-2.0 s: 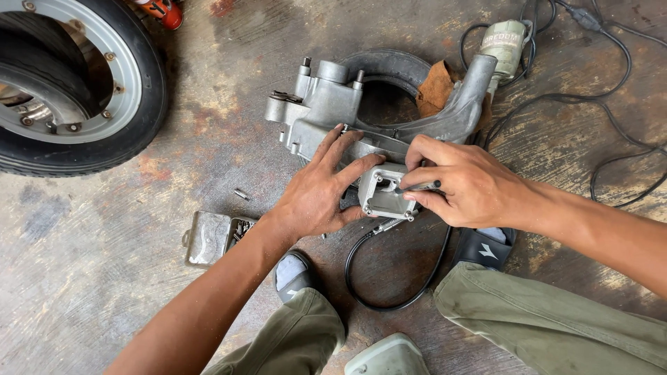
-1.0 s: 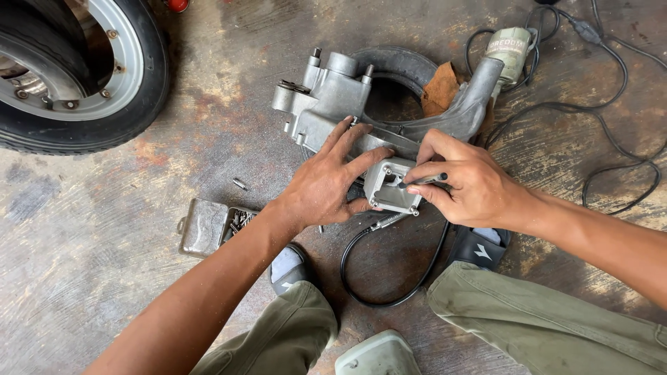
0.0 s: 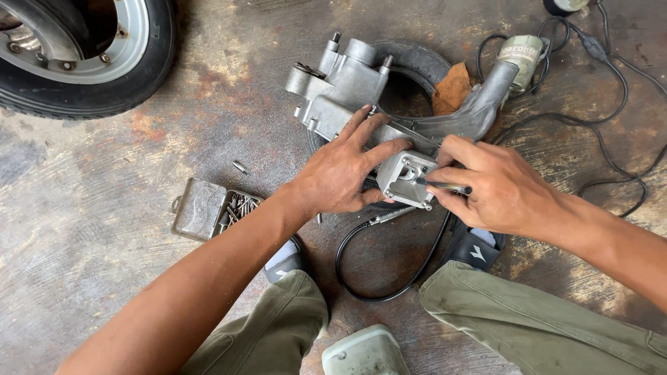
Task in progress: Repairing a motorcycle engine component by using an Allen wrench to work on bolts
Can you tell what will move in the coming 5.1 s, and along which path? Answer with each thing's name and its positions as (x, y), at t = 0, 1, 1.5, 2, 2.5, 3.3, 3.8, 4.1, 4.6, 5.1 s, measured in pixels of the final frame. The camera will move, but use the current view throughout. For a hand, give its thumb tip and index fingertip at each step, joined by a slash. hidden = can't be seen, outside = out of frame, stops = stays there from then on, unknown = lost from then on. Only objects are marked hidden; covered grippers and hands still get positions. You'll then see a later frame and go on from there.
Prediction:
black and silver marker pen: (444, 185) (452, 190) (454, 198) (452, 196) (452, 196) (453, 195) (447, 197) (445, 202) (438, 199) (445, 192)
right hand: (437, 191)/(436, 181) (440, 194)/(438, 180) (443, 189)/(437, 179) (441, 190)/(435, 178) (439, 188)/(431, 175) (438, 187)/(430, 174) (432, 183)/(427, 175) (429, 185)/(426, 176) (421, 190)/(418, 177) (437, 193)/(432, 189)

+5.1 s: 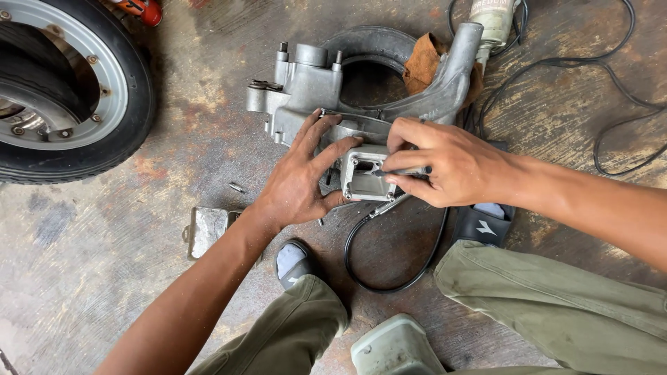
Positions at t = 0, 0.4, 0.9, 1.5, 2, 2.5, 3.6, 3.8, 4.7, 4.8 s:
black and silver marker pen: (404, 172) (403, 171) (397, 174) (396, 173) (396, 173) (395, 172) (402, 136) (447, 170) (365, 188) (357, 190)
silver Allen wrench: (325, 217) (325, 217) (325, 217) (325, 217) (325, 217) (325, 217) (325, 217) (325, 217) (349, 227) (352, 228)
left hand: (354, 197)/(359, 138) (357, 197)/(358, 139) (357, 198)/(358, 141) (356, 199)/(357, 142) (357, 198)/(358, 141) (356, 197)/(361, 139) (355, 198)/(360, 141) (358, 195)/(361, 134) (352, 172)/(363, 119) (351, 172)/(364, 119)
right hand: (396, 175)/(390, 172) (397, 174)/(386, 174) (392, 178)/(381, 177) (389, 179)/(377, 177) (391, 177)/(377, 177) (385, 178)/(374, 175) (394, 156)/(384, 157) (425, 190)/(417, 180) (323, 197)/(321, 190) (330, 203)/(331, 200)

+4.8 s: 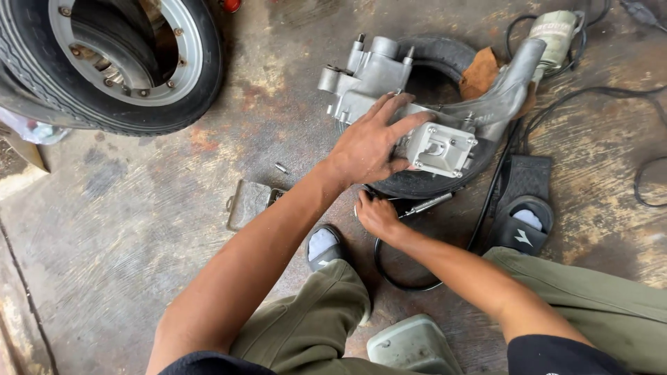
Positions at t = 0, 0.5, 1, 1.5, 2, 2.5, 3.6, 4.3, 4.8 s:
black and silver marker pen: (392, 182) (359, 185) stops
silver Allen wrench: (393, 225) (407, 235) (510, 163) (457, 155) (425, 184) (408, 191) (451, 204) (440, 214) (453, 189)
left hand: (404, 165)/(427, 115) (414, 178)/(423, 120) (417, 185)/(430, 122) (417, 183)/(428, 123) (413, 182)/(427, 122) (407, 168)/(421, 121) (408, 177)/(428, 119) (409, 184)/(419, 121) (409, 182)/(420, 120)
right hand: (362, 205)/(364, 203) (415, 235)/(395, 219) (503, 161)/(479, 153) (451, 163)/(447, 177) (425, 185)/(408, 144) (434, 186)/(402, 197) (457, 173)/(439, 194) (437, 218)/(411, 176) (467, 186)/(440, 175)

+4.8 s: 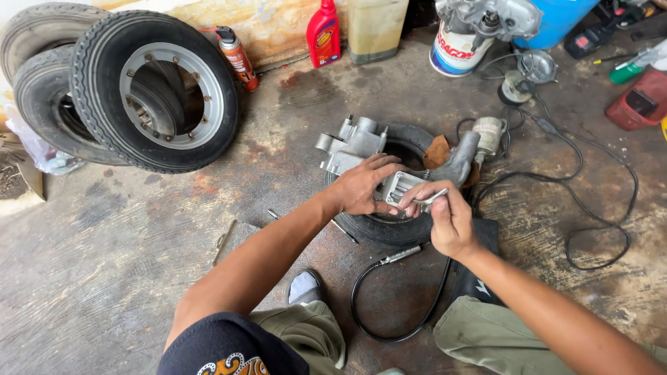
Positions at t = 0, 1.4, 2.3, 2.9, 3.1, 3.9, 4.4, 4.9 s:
silver Allen wrench: (431, 198) hidden (420, 208) (422, 186) (397, 193) (427, 194) (405, 189) (398, 194)
right hand: (441, 199)/(421, 197) (408, 195)/(398, 172) (413, 221)/(400, 193) (408, 197)/(409, 165) (410, 198)/(386, 187) (434, 199)/(409, 200) (396, 201)/(403, 200) (410, 196)/(398, 181)

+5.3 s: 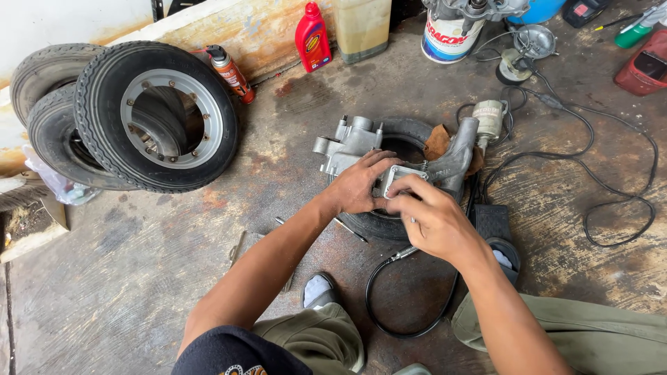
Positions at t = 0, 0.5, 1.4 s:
silver Allen wrench: (412, 217) (418, 189) (400, 187)
right hand: (404, 203)/(387, 211) (427, 191)/(403, 198) (396, 194)/(401, 186)

